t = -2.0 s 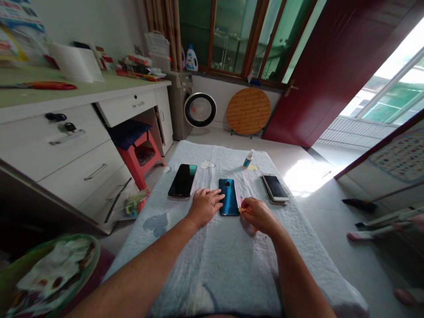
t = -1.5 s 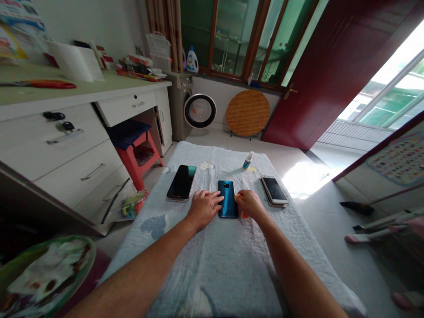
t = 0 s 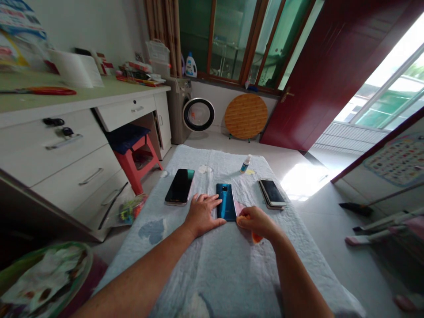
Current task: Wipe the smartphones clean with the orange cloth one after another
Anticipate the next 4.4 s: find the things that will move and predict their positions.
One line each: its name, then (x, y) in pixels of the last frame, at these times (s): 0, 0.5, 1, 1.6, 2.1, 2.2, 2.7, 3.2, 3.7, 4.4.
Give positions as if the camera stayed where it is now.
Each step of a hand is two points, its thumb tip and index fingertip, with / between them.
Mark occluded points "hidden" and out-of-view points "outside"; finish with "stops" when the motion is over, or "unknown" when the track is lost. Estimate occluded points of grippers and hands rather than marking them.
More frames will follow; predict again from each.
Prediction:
orange cloth: (255, 235) (252, 200) (251, 203) (258, 205) stops
left hand: (226, 223)/(223, 202) (225, 223)/(223, 201) (225, 223)/(223, 201) (227, 220)/(219, 203) (229, 223)/(222, 204) (229, 223)/(224, 205) (226, 224)/(229, 207) (218, 205)/(221, 202) (221, 209)/(225, 202) (218, 210)/(221, 201)
right hand: (241, 222)/(241, 226) (251, 198)/(250, 199) (250, 208)/(249, 195) (232, 208)/(231, 203) (233, 208)/(232, 198) (232, 207)/(233, 195) (231, 210)/(226, 196) (225, 215)/(219, 205) (225, 212)/(227, 200) (231, 217)/(233, 198)

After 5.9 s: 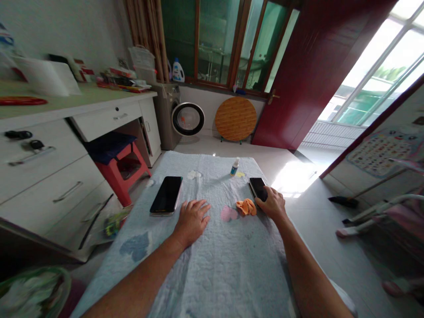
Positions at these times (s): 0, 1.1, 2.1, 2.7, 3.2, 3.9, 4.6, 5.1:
black smartphone: (167, 194) (167, 194) (167, 194) (169, 192) (170, 192) (170, 187) (208, 203) (207, 206)
orange cloth: (246, 208) (237, 206) (238, 206) (234, 209) (234, 208) (238, 204) (238, 205) (233, 211)
left hand: (207, 217)/(211, 207) (208, 218)/(211, 207) (208, 218)/(211, 208) (183, 198)/(169, 182) (176, 197)/(163, 183) (177, 193)/(163, 178) (211, 215)/(206, 198) (215, 220)/(206, 203)
right hand: (259, 198)/(264, 187) (241, 206)/(234, 202) (230, 212)/(228, 211) (233, 211)/(231, 212) (234, 209)/(231, 206) (239, 205)/(236, 202) (237, 204)/(234, 202) (234, 207)/(232, 202)

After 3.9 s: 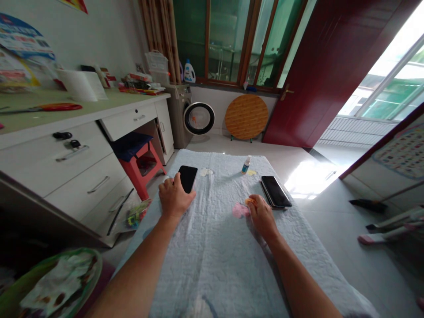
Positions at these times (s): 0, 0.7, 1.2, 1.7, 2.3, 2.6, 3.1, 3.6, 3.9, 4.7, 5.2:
black smartphone: (185, 183) (220, 199) (219, 202) (224, 207) (227, 206) stops
orange cloth: (250, 201) (249, 202) (244, 207) (245, 206) (245, 210) (238, 206) (232, 209) (231, 213) (229, 199) (229, 190) (231, 204)
left hand: (191, 188)/(178, 174) (223, 211)/(218, 194) (227, 216)/(218, 199) (226, 231)/(223, 202) (230, 227)/(225, 203) stops
right hand: (251, 202)/(248, 199) (249, 201)/(246, 199) (246, 204)/(244, 199) (246, 206)/(242, 203) (247, 212)/(243, 213) (243, 212)/(235, 206) (237, 212)/(229, 212) (235, 216)/(227, 218) (233, 200)/(228, 204) (228, 192)/(228, 192) (231, 205)/(231, 211)

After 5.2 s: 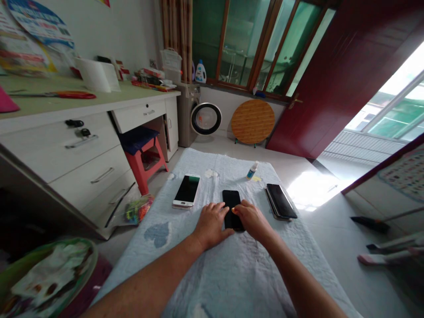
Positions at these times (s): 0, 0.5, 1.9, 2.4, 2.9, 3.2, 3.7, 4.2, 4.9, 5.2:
orange cloth: (235, 209) (235, 215) (234, 188) (228, 189) (236, 189) (237, 189) (237, 189) (239, 205) (241, 211) (239, 190)
right hand: (236, 211)/(235, 216) (235, 214)/(235, 220) (236, 187)/(234, 189) (230, 188)/(228, 190) (238, 189)/(236, 190) (226, 188)/(224, 189) (238, 188)/(236, 189) (241, 205)/(239, 205) (242, 211)/(240, 213) (241, 191)/(239, 191)

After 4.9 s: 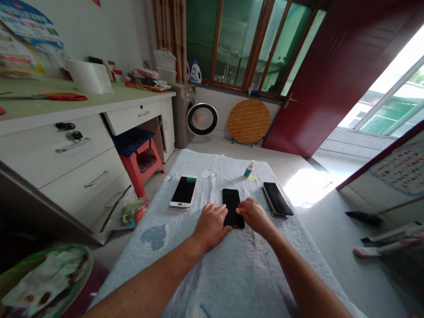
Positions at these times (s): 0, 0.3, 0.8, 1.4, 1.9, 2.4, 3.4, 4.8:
orange cloth: (238, 210) (236, 190) (237, 198) (238, 207) (228, 188) (231, 188) hidden (229, 204)
right hand: (239, 210)/(238, 212) (238, 191)/(236, 190) (238, 197)/(237, 198) (239, 207)/(237, 208) (230, 188)/(227, 188) (234, 187)/(231, 188) (224, 203)/(222, 207) (230, 204)/(227, 204)

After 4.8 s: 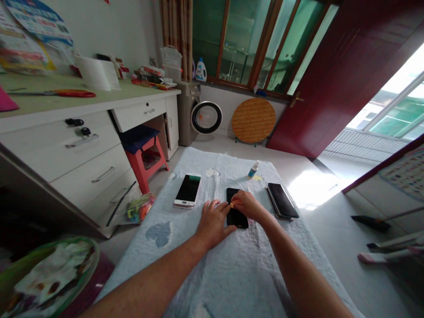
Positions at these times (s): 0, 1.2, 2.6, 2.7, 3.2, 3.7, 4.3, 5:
orange cloth: (233, 204) (233, 204) (231, 188) (236, 188) (243, 203) (245, 223) (238, 223) (235, 205)
right hand: (234, 204)/(231, 204) (236, 204)/(233, 204) (234, 189)/(231, 189) (238, 188)/(234, 188) (243, 204)/(242, 205) (246, 224)/(243, 225) (239, 222)/(236, 226) (237, 204)/(235, 207)

